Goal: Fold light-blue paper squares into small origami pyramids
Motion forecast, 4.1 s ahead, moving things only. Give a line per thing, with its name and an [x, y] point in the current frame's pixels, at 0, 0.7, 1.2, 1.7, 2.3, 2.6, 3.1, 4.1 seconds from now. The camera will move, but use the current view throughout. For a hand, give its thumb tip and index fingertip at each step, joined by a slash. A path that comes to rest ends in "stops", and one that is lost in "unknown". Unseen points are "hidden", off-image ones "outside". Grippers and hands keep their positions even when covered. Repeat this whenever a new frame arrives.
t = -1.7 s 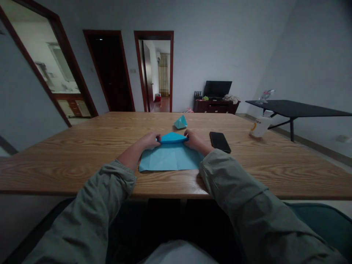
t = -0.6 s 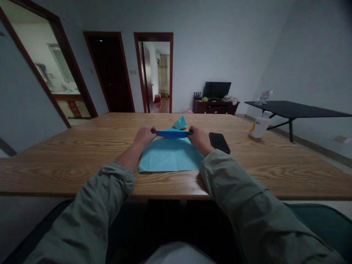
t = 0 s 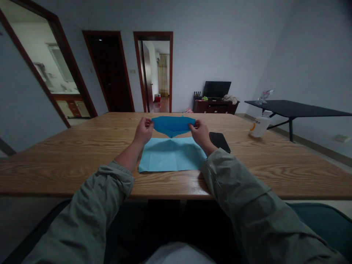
bright blue paper sheet: [173, 125] [169, 129] [166, 125] [170, 128] [174, 128] [175, 132] [173, 133] [174, 149]
left hand: [153, 122]/[152, 122] [151, 121]/[149, 121] [147, 118]/[145, 119] [156, 121]/[154, 122] [159, 126]/[156, 123] [160, 129]/[159, 124] [150, 121]/[148, 122] [154, 137]/[152, 134]

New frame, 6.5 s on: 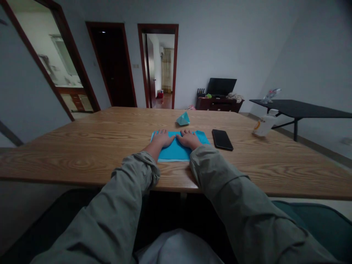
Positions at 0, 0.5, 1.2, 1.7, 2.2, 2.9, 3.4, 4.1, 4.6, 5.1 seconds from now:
left hand: [174, 136]/[167, 130] [169, 134]/[161, 128] [162, 132]/[161, 128] [163, 133]/[162, 131] [163, 133]/[162, 132] [183, 140]/[177, 134] [166, 134]/[159, 129] [162, 126]/[157, 120] [171, 135]/[165, 130] [190, 122]/[187, 116]
right hand: [177, 135]/[181, 131] [184, 135]/[188, 130] [192, 134]/[194, 129] [189, 133]/[190, 133] [189, 135]/[190, 137] [189, 136]/[199, 131] [189, 135]/[200, 131] [165, 138]/[172, 132] [179, 136]/[185, 130] [183, 136]/[188, 131]

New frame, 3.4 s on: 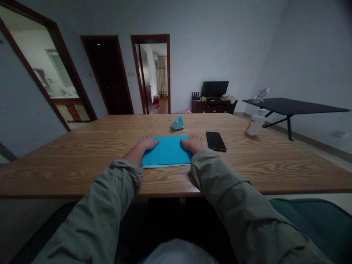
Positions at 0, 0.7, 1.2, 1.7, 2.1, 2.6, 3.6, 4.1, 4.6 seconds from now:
light-blue folded origami paper: [178, 124] [178, 124] [178, 124] [181, 123] [177, 121] [167, 129] [164, 129] [166, 128] [168, 128]
left hand: [159, 140]/[154, 135] [156, 131]/[151, 127] [165, 140]/[159, 135] [183, 126]/[179, 120] [171, 124]/[170, 123] [159, 129]/[157, 123] [165, 130]/[163, 130] [170, 132]/[170, 128] [169, 131]/[167, 121]
right hand: [182, 139]/[192, 134] [158, 143]/[166, 137] [172, 140]/[178, 135] [176, 140]/[181, 135] [178, 138]/[180, 135] [172, 127]/[171, 130] [166, 139]/[167, 124] [166, 136]/[163, 128] [169, 135]/[168, 131]

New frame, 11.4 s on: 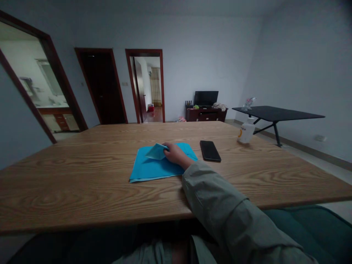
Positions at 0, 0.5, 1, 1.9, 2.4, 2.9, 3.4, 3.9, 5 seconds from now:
light-blue folded origami paper: [157, 152] [160, 146] [157, 144] [156, 146] [154, 144] [152, 141] [156, 148] [156, 149] [153, 143]
right hand: [165, 151]/[161, 147] [168, 148]/[163, 141] [165, 148]/[161, 139] [165, 149]/[163, 146] [164, 148]/[163, 144] [155, 150]/[151, 143] [156, 148]/[156, 140] [158, 146]/[158, 140] [168, 143]/[171, 145]

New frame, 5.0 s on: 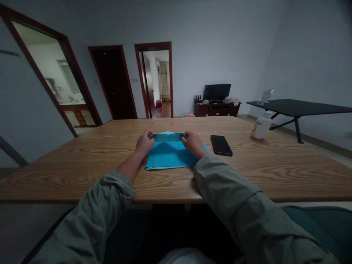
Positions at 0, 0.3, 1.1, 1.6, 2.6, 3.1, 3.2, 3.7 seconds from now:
light-blue folded origami paper: [168, 136] [170, 140] [170, 144] [170, 145] [171, 143] [170, 135] stops
left hand: [155, 137]/[154, 136] [156, 145]/[159, 144] [161, 148]/[158, 144] [161, 149]/[160, 144] [158, 147]/[160, 145] [156, 142]/[156, 143] [156, 142]/[155, 143] [158, 136]/[154, 134]
right hand: [182, 136]/[184, 139] [184, 143]/[183, 137] [178, 148]/[181, 142] [179, 151]/[180, 144] [185, 146]/[183, 144] [188, 139]/[186, 138] stops

